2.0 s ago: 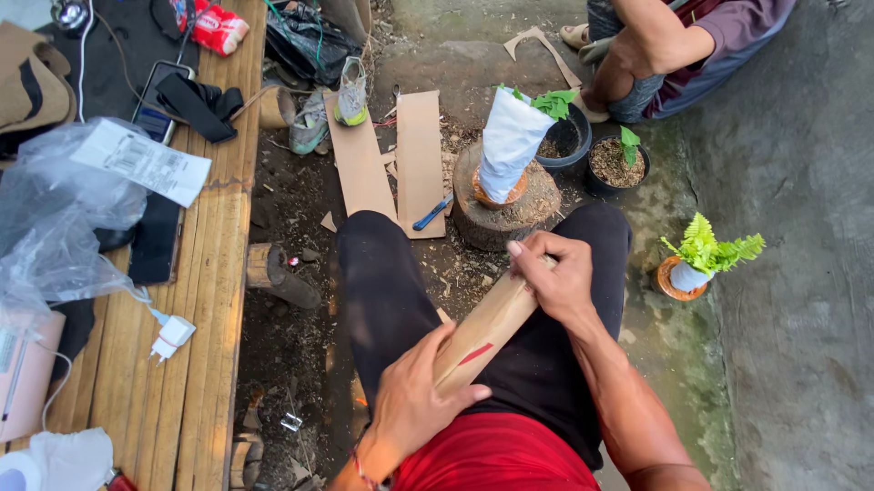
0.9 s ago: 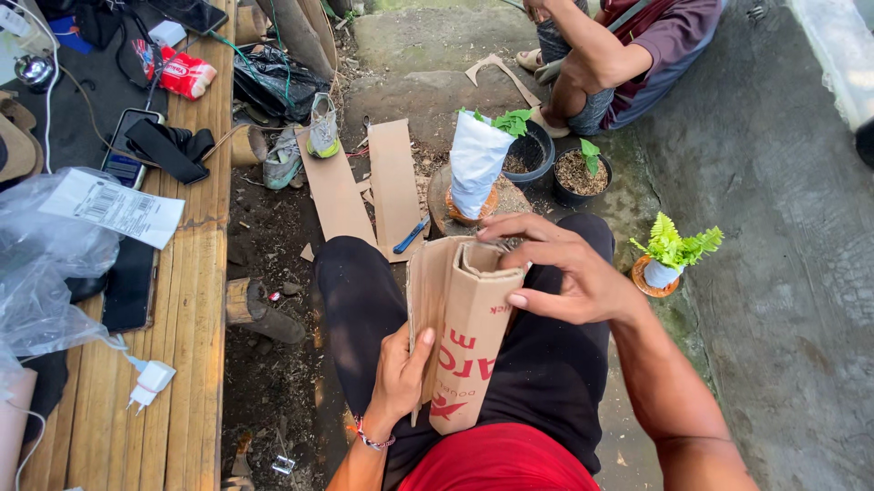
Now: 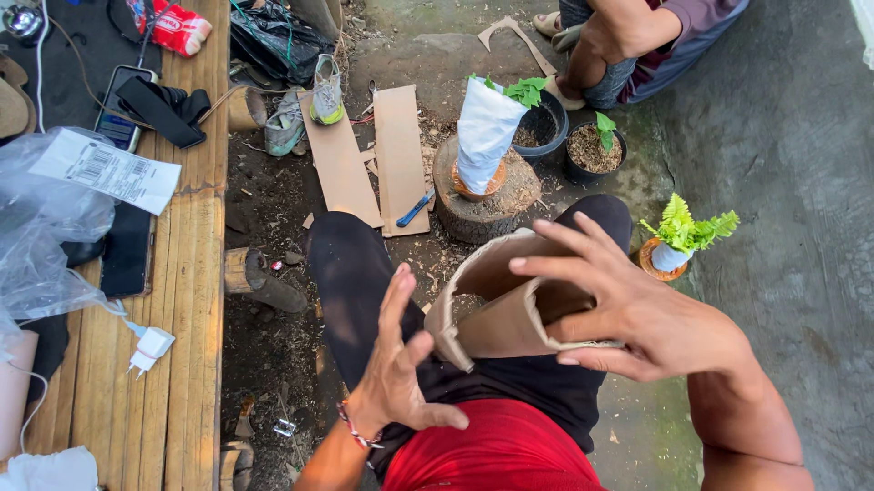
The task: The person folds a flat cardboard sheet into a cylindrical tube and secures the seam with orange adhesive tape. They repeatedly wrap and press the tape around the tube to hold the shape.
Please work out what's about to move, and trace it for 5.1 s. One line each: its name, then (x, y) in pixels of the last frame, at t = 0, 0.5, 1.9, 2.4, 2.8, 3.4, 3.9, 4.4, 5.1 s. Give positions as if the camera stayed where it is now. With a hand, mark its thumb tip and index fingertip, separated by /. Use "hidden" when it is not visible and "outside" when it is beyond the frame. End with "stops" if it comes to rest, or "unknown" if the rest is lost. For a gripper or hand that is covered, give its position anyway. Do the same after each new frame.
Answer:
brown cardboard sheet with red print: (508, 303) (437, 338) (417, 275) (437, 261) (445, 240) (475, 262) (512, 240) (447, 285) (489, 152)
left hand: (469, 410)/(435, 324) (356, 405)/(375, 356) (383, 398)/(407, 375) (440, 353)/(416, 339) (418, 317)/(399, 306) (451, 316)/(452, 305) (490, 324)/(473, 269) (411, 276)/(418, 245) (362, 183)/(384, 160)
right hand: (568, 358)/(565, 342) (437, 445)/(485, 413) (421, 412)/(417, 347) (410, 346)/(430, 324) (409, 305)/(425, 280) (515, 301)/(491, 278) (510, 285)/(501, 265) (464, 367)/(448, 343) (613, 270)/(619, 255)

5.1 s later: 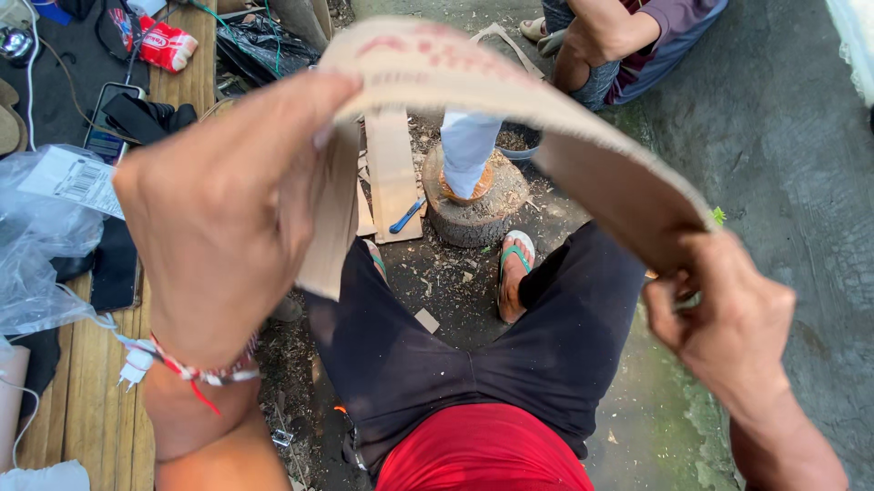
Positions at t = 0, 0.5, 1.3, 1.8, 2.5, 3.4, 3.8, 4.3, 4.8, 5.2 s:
brown cardboard sheet with red print: (498, 102) (517, 18) (482, 56) (478, 69) (484, 65) (503, 37) (473, 47) (465, 33) (464, 46) (471, 26)
right hand: (669, 267)/(677, 246) (675, 53)/(663, 14) (549, 84)/(563, 46) (505, 127)/(538, 93) (502, 110)/(548, 93) (525, 73)/(574, 61) (472, 57)/(516, 62) (446, 47)/(490, 45) (442, 53)/(479, 51) (464, 55)/(493, 39)

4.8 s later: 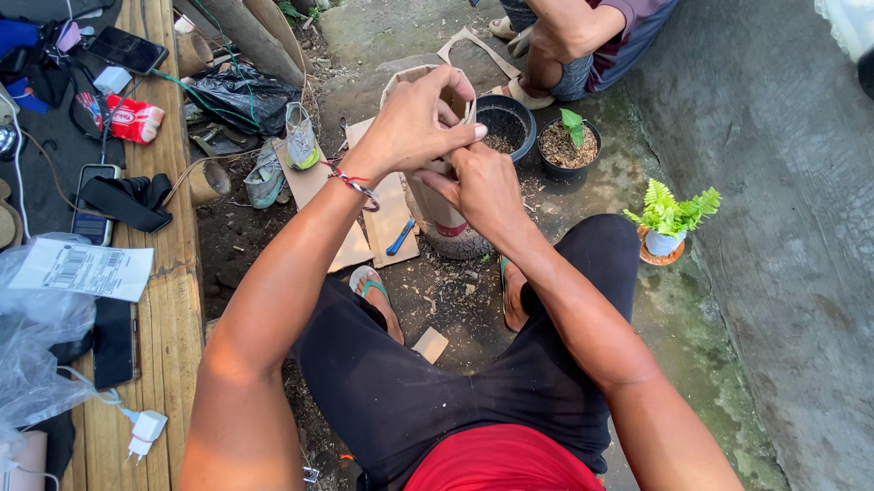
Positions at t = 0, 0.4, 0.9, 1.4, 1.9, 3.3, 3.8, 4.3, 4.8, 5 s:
brown cardboard sheet with red print: (437, 170) (440, 160) (445, 160) (465, 159) (461, 146) (442, 147) (442, 138) (452, 130) (450, 145) (449, 140)
left hand: (471, 127)/(461, 98) (450, 150)/(463, 126) (460, 125)/(461, 117) (468, 147)/(491, 115) (456, 143)/(473, 75) (465, 76)/(460, 59) (447, 68)/(461, 50) (461, 108)/(428, 77) (466, 163)/(419, 107) (467, 169)/(420, 102)
right hand: (418, 177)/(452, 167) (437, 184)/(461, 165) (448, 183)/(473, 168) (504, 160)/(521, 144) (501, 165)/(518, 147) (428, 153)/(456, 145) (461, 102)/(459, 81) (466, 98)/(471, 92) (457, 118)/(447, 116) (457, 123)/(450, 116)

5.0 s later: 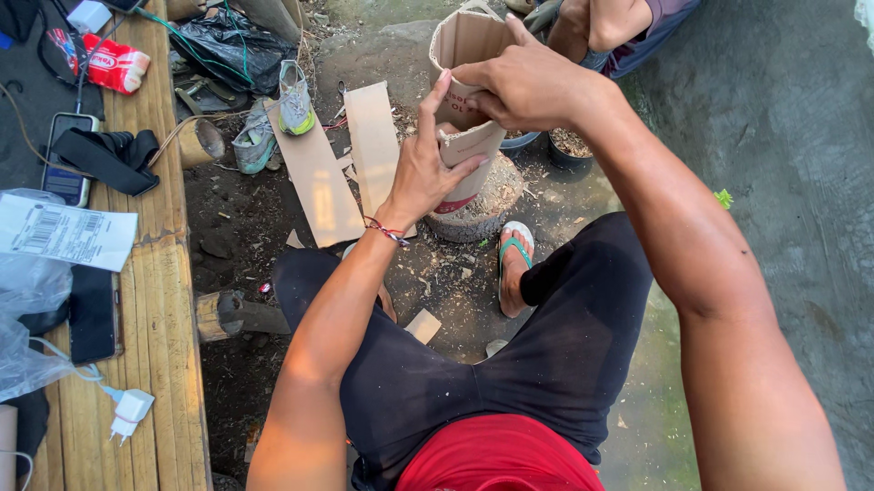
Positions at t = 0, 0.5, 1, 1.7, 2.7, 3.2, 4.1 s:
brown cardboard sheet with red print: (468, 123) (457, 118) (454, 132) (474, 129) (477, 143) (481, 139) (486, 118)
left hand: (487, 158)/(441, 75) (448, 146)/(435, 70) (449, 143)/(435, 88) (463, 203)/(456, 126) (470, 215)/(458, 164) (465, 211)/(458, 150) (474, 199)/(456, 155)
right hand: (478, 103)/(469, 94) (458, 101)/(469, 104) (440, 120)/(476, 119) (455, 129)/(496, 129) (469, 141)/(484, 136) (477, 139)/(491, 130) (491, 127)/(503, 115)

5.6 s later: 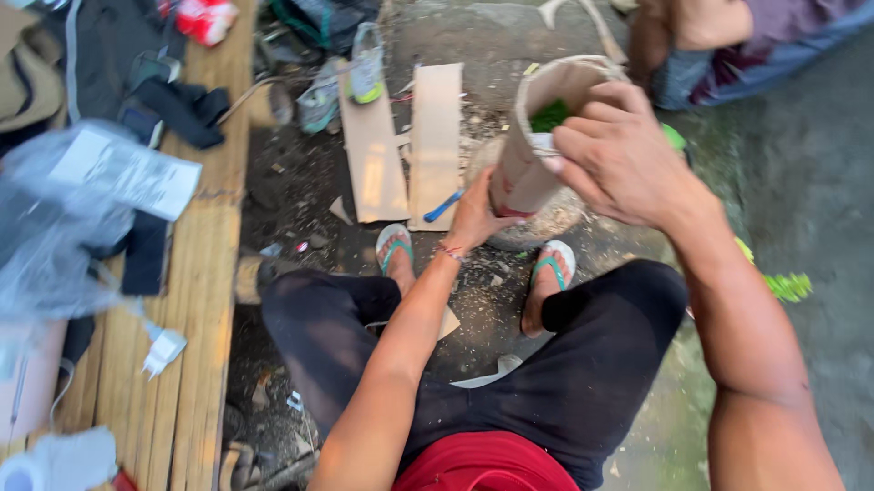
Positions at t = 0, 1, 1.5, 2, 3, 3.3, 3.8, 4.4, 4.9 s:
brown cardboard sheet with red print: (539, 143) (520, 132) (510, 126) (511, 170) (522, 191) (518, 189) (525, 185) (513, 207) (509, 205)
orange tape dispenser: hidden outside outside (157, 436) (462, 217) (462, 217) (471, 231) (473, 236) (459, 284)
left hand: (528, 220)/(502, 163) (402, 288)/(388, 261) (90, 479)/outside unknown

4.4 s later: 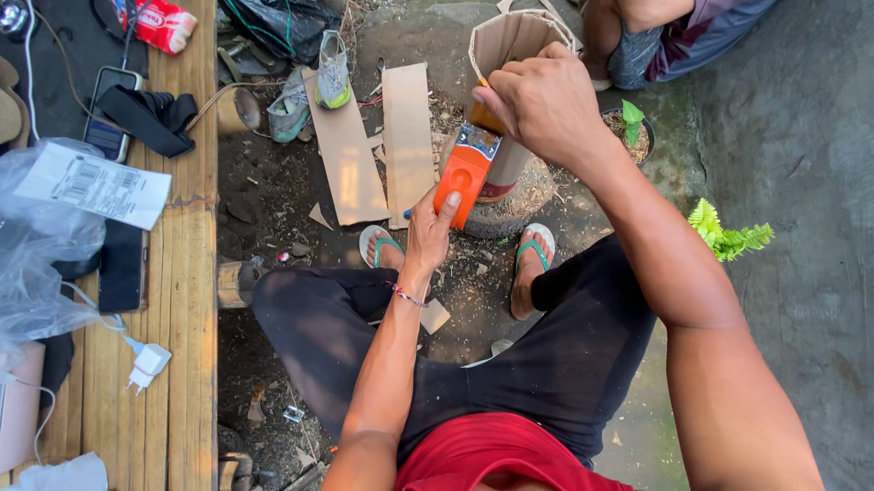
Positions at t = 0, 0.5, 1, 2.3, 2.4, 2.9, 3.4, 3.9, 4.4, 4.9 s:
brown cardboard sheet with red print: (508, 116) (504, 114) (518, 97) (514, 95) (513, 95) (527, 72) (517, 99) (519, 98) (513, 109) (518, 121)
orange tape dispenser: (466, 175) (452, 249) (449, 220) (477, 328) stops
left hand: (455, 194)/(461, 185) (453, 241)/(452, 247) (450, 217)/(437, 234) (460, 172)/(444, 161) (459, 174)/(445, 163) (506, 79)/(484, 30) (470, 161)/(452, 148) (541, 94)/(486, 39) (555, 114)/(483, 77) (542, 146)/(455, 85)
right hand: (477, 95)/(509, 102) (479, 96)/(516, 101) (534, 26)/(557, 40) (507, 29)/(541, 47) (506, 30)/(539, 50) (514, 23)/(538, 49) (502, 27)/(532, 48) (480, 88)/(502, 95) (520, 91)/(507, 80) (578, 43)/(561, 55)

